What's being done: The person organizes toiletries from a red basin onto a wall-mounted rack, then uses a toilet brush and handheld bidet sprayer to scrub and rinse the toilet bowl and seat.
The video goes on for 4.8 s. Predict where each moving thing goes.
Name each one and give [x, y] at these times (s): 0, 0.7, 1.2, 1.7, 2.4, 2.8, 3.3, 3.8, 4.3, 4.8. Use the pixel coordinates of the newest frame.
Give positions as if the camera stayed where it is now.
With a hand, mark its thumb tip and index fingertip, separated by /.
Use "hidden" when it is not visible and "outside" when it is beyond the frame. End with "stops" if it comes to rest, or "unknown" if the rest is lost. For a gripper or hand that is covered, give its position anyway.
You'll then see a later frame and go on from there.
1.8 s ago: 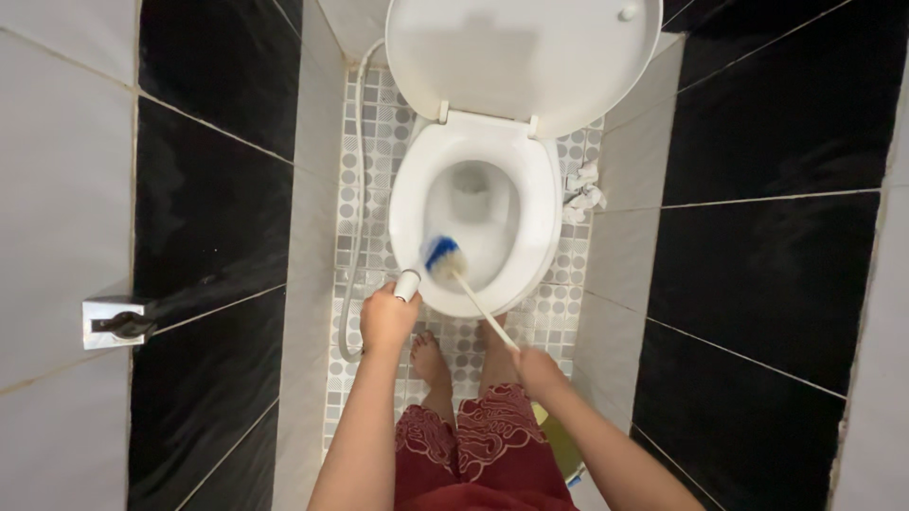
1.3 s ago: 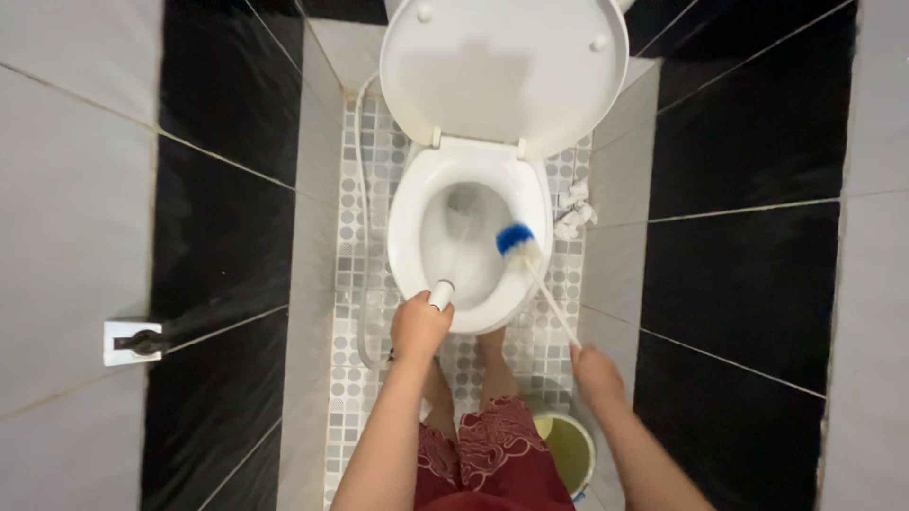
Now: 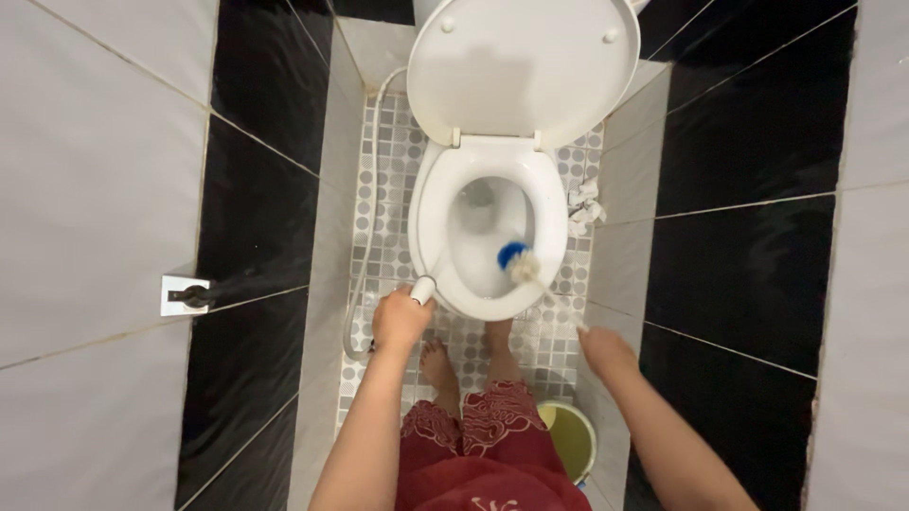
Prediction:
white toilet brush with blue bristles: [541, 287] [462, 235] [468, 229] [472, 218] [494, 206] [497, 209] [476, 267] [499, 297] [503, 293] [520, 247]
white handheld bidet sprayer: [422, 291] [423, 301] [430, 292] [426, 295] [430, 296] [434, 289] [439, 289] [423, 294] [450, 289] [429, 273]
left hand: [432, 300]/[418, 296] [433, 307]/[419, 308] [438, 294]/[425, 298] [436, 302]/[422, 299] [440, 300]/[428, 301] [443, 290]/[433, 290] [446, 290]/[437, 293] [432, 298]/[421, 296] [454, 298]/[444, 298] [441, 272]/[431, 277]
right hand: [580, 329]/[591, 343] [485, 265]/[492, 275] [483, 254]/[494, 268] [483, 243]/[483, 257] [504, 220]/[509, 240] [502, 241]/[505, 240] [496, 284]/[506, 299] [537, 350]/[554, 361] [523, 357]/[530, 370] [524, 313]/[529, 329]

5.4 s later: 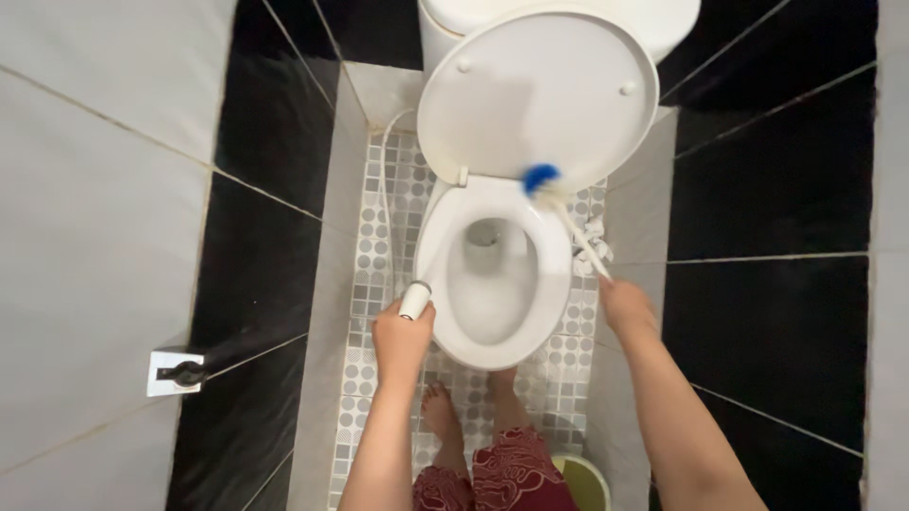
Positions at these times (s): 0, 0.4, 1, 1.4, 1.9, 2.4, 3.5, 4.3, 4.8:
white toilet brush with blue bristles: [571, 224] [490, 213] [584, 219] [605, 212] [574, 264] [566, 335] [761, 99] [717, 199] [475, 262]
white handheld bidet sprayer: [413, 301] [428, 303] [429, 309] [428, 298] [401, 311] [402, 357] [413, 364] [416, 351] [410, 319]
white toilet seat: [496, 274] [496, 274] [496, 274] [496, 274] [496, 274] [498, 272] [531, 140] stops
left hand: [430, 302]/[420, 307] [441, 305]/[433, 308] [443, 313]/[432, 317] [445, 295]/[433, 303] [418, 306]/[405, 306] [415, 356]/[406, 355] [425, 367]/[414, 364] [428, 355]/[417, 351] [424, 327]/[411, 324]
right hand: [599, 275]/[606, 291] [528, 259]/[538, 273] [612, 282]/[621, 301] [617, 274]/[620, 295] [573, 332]/[590, 352] [535, 343]/[526, 351] [688, 93]/[661, 110] [660, 297]/[661, 326] [522, 299]/[542, 304]

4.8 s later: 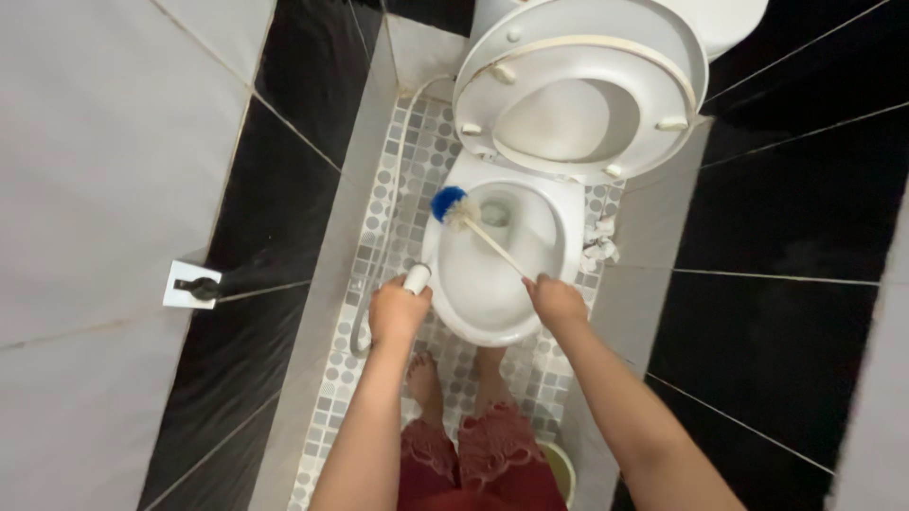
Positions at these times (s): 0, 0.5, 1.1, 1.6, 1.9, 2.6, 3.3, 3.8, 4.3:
white toilet brush with blue bristles: [486, 237] [498, 195] [467, 267] [466, 244] [455, 290] [456, 255] [500, 334] [547, 351] [601, 359]
white handheld bidet sprayer: [416, 280] [415, 292] [416, 305] [403, 306] [406, 307] [403, 321] [412, 326] [420, 333] [436, 334]
left hand: [429, 290]/[416, 285] [426, 296]/[415, 299] [424, 303]/[414, 305] [413, 310]/[401, 310] [416, 310]/[407, 311] [410, 328]/[399, 329] [421, 332]/[407, 331] [427, 341]/[414, 334] [443, 341]/[433, 339]
right hand: [527, 280]/[544, 289] [528, 246]/[540, 265] [515, 283]/[532, 291] [518, 264]/[534, 273] [506, 296]/[524, 298] [500, 280]/[519, 290] [545, 339]/[568, 338] [593, 355]/[616, 357] [635, 413]/[651, 435]

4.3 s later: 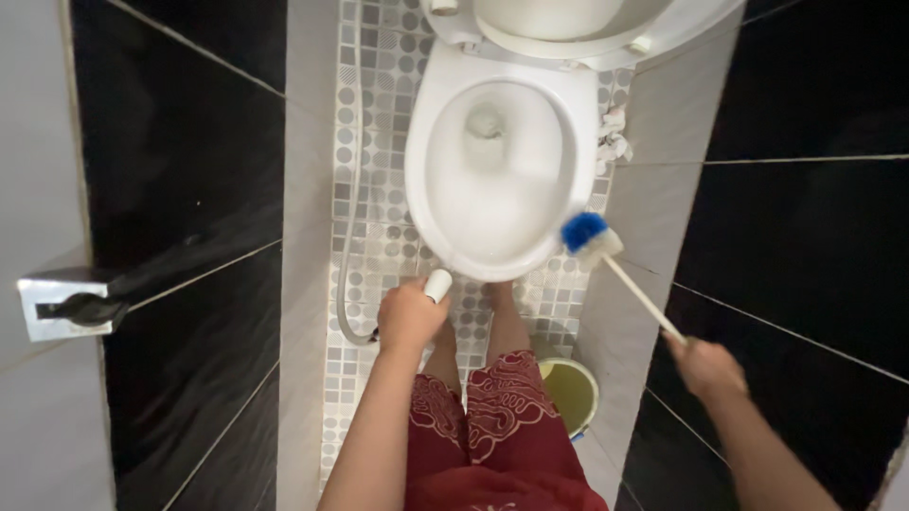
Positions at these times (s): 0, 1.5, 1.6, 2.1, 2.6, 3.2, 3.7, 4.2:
white toilet brush with blue bristles: [625, 278] [498, 296] [542, 304] [484, 242] [467, 164] [465, 206] [480, 212] [461, 85]
white handheld bidet sprayer: [438, 285] [428, 290] [430, 292] [430, 278] [437, 267] [435, 231] [428, 214] [429, 215]
left hand: [447, 293]/[434, 291] [432, 303]/[419, 297] [436, 303]/[421, 296] [442, 289]/[425, 283] [446, 269]/[433, 269] [446, 235]/[432, 240] [440, 215]/[430, 226] [443, 217]/[432, 224]
right hand: [668, 333]/[684, 351] [540, 348]/[551, 364] [584, 354]/[596, 369] [531, 304]/[525, 278] [491, 223]/[487, 200] [508, 256]/[493, 231] [529, 262]/[514, 236] [520, 162]/[507, 131]

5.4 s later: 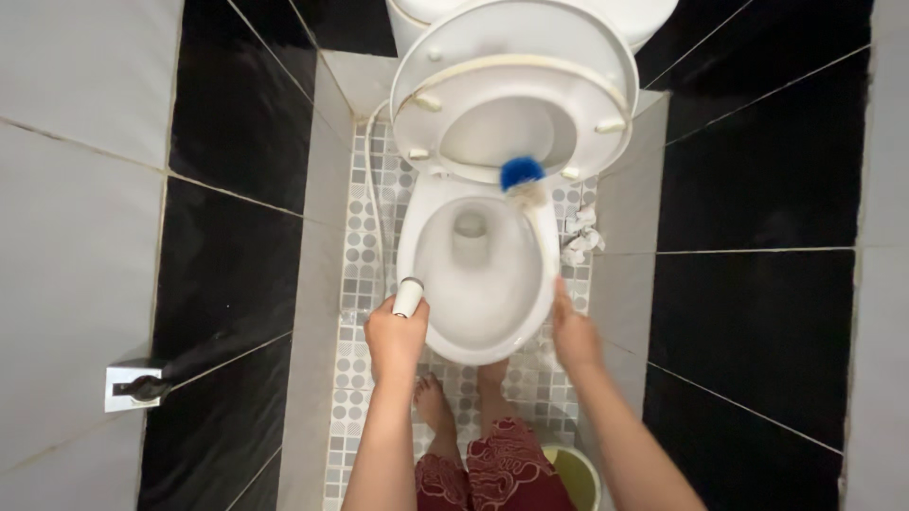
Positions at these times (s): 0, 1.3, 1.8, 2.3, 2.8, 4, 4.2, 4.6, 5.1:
white toilet brush with blue bristles: [537, 227] [489, 147] [433, 133] [438, 158] [421, 160] [463, 127] [438, 172] [450, 135] [531, 9]
white handheld bidet sprayer: [408, 298] [384, 293] [361, 284] [359, 291] [355, 287] [345, 266] [356, 276] [349, 264] [358, 271]
left hand: [421, 301]/[411, 304] [401, 288]/[395, 299] [378, 285]/[376, 298] [370, 288]/[367, 301] [370, 286]/[367, 294] [359, 264]/[357, 274] [364, 269]/[362, 278] [366, 267]/[362, 279] [372, 269]/[371, 279]
right hand: [553, 312]/[556, 281] [552, 279]/[549, 231] [499, 249]/[494, 203] [491, 248]/[486, 211] [482, 233]/[479, 204] [521, 215]/[535, 239] [491, 216]/[515, 235] [501, 217]/[518, 238] [545, 169]/[563, 170]

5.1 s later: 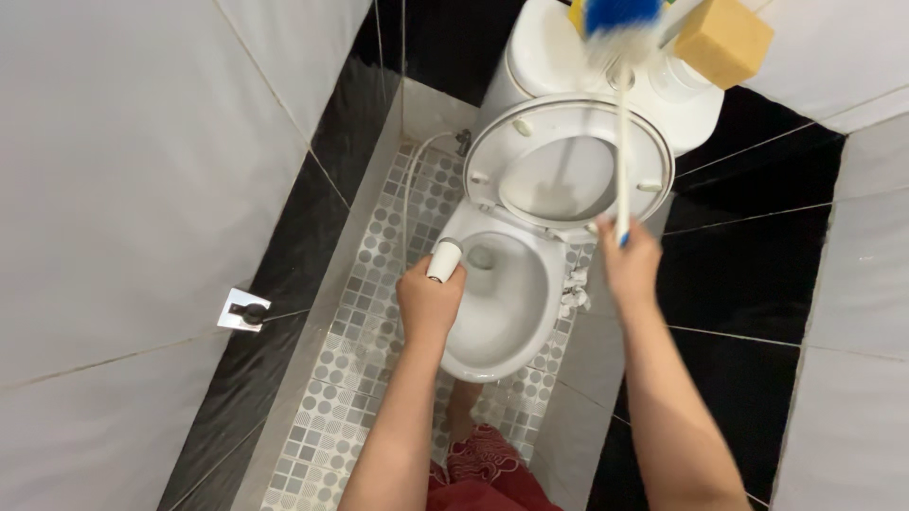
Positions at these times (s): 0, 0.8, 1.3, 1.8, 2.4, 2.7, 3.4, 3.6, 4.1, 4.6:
white toilet brush with blue bristles: [622, 106] [605, 59] [565, 97] [551, 175] [494, 242] [523, 243] [459, 238] [489, 259] [469, 250] [526, 268]
white handheld bidet sprayer: [443, 261] [447, 270] [447, 273] [437, 284] [437, 258] [433, 262] [437, 262] [445, 262] [454, 267] [451, 271]
white toilet seat: [565, 170] [560, 172] [553, 199] [546, 233] [552, 244] stops
left hand: [458, 263]/[449, 271] [466, 269]/[453, 277] [464, 275]/[454, 282] [450, 287]/[441, 291] [450, 262]/[438, 268] [448, 268]/[437, 271] [449, 267]/[439, 270] [458, 267]/[446, 269] [463, 274]/[452, 276] [463, 280]/[450, 280]
right hand: [600, 223]/[610, 227] [621, 138]/[640, 117] [604, 198]/[619, 188] [572, 284]/[592, 270] [515, 328]/[526, 335] [544, 351]/[551, 355] [488, 309]/[502, 320] [515, 346]/[522, 352] [503, 318]/[518, 327] [556, 359]/[567, 372]

